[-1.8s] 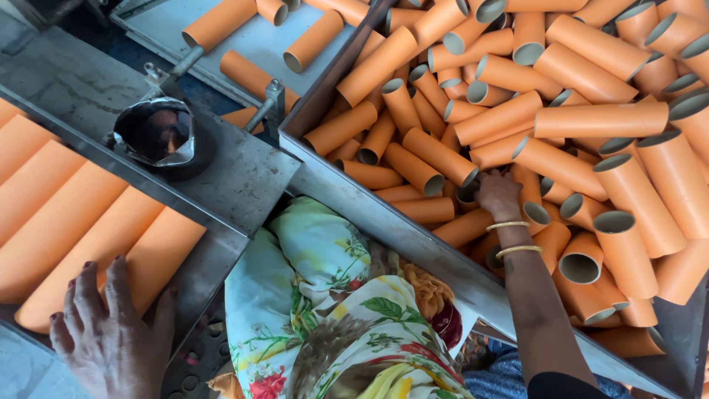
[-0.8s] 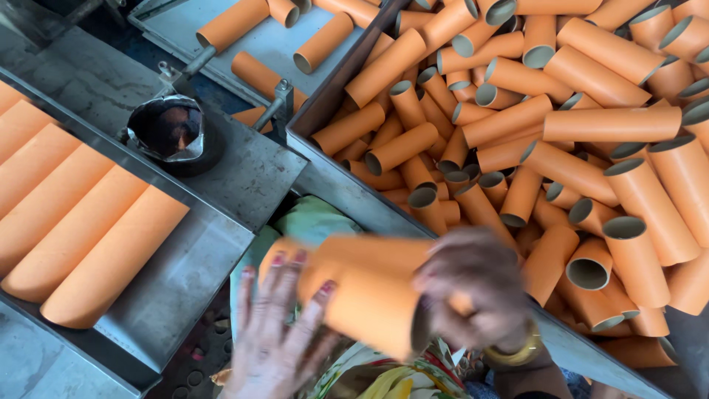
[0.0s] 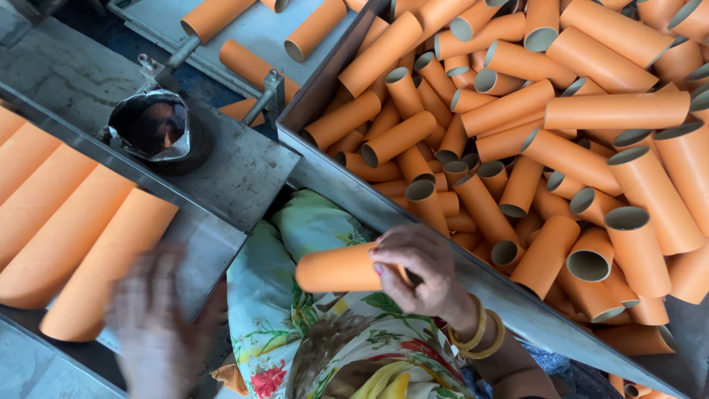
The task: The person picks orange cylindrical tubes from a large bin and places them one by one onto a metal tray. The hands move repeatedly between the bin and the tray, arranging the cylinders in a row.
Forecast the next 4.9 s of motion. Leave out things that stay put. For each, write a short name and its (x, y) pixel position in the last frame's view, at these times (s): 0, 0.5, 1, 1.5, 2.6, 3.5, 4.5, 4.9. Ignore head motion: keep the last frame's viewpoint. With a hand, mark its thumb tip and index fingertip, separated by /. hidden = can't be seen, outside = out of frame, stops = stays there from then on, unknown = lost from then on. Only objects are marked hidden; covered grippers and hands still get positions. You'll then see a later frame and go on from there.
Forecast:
orange cardboard tube: (111, 264) (111, 264) (92, 252) (93, 254) outside hidden hidden hidden
orange cardboard tube: (352, 269) (244, 257) (154, 258) (159, 261) (28, 220) (28, 220) hidden hidden
orange cardboard tube: hidden hidden (469, 188) (479, 224) (83, 255) (60, 237) (18, 223) (18, 223)
orange cardboard tube: hidden hidden hidden hidden (454, 223) (115, 252) (68, 244) (58, 246)
orange cardboard tube: hidden hidden hidden hidden hidden (575, 255) (175, 250) (115, 255)
left hand: (226, 293)/(176, 250) (240, 291)/(211, 236) (173, 281)/(116, 242) (183, 284)/(130, 243) (331, 301)/(312, 247) (137, 278)/(81, 252) (187, 277)/(138, 223) (140, 277)/(81, 243)
right hand: (377, 263)/(375, 259) (424, 192)/(427, 165) (456, 201)/(474, 169) (457, 235)/(497, 207) (446, 273)/(493, 219) (571, 266)/(582, 242) (527, 199)/(563, 163) (545, 212)/(587, 175)

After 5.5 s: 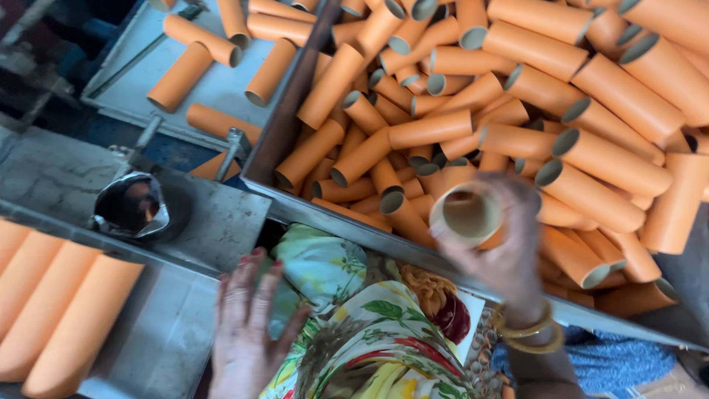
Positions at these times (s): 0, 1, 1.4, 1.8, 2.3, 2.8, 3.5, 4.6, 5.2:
orange cardboard tube: (471, 215) (130, 312) (107, 322) (74, 318) (74, 318) (74, 318) hidden hidden hidden
orange cardboard tube: (589, 196) (598, 209) (491, 170) (170, 284) (115, 339) (107, 331) (60, 307) stops
orange cardboard tube: (613, 163) (638, 195) (516, 120) (184, 339) (161, 336) (156, 327) (93, 327) stops
orange cardboard tube: hidden hidden hidden hidden hidden hidden (338, 331) (129, 335) (69, 376)
orange cardboard tube: hidden hidden hidden hidden hidden hidden hidden (567, 179) (195, 361)
left hand: (304, 311)/(277, 265) (142, 334)/(98, 318) (153, 332)/(106, 322) (115, 392)/(49, 383) (190, 345)/(133, 317) (178, 338)/(123, 326) (316, 337)/(299, 282) (169, 344)/(114, 335) outside/(91, 381)
right hand: (440, 237)/(485, 190) (591, 170)/(607, 159) (567, 169)/(567, 155) (241, 255)/(232, 246) (254, 250)/(235, 234) (488, 158)/(491, 117) (357, 351)/(342, 287) (508, 151)/(511, 143) (229, 322)/(203, 297)

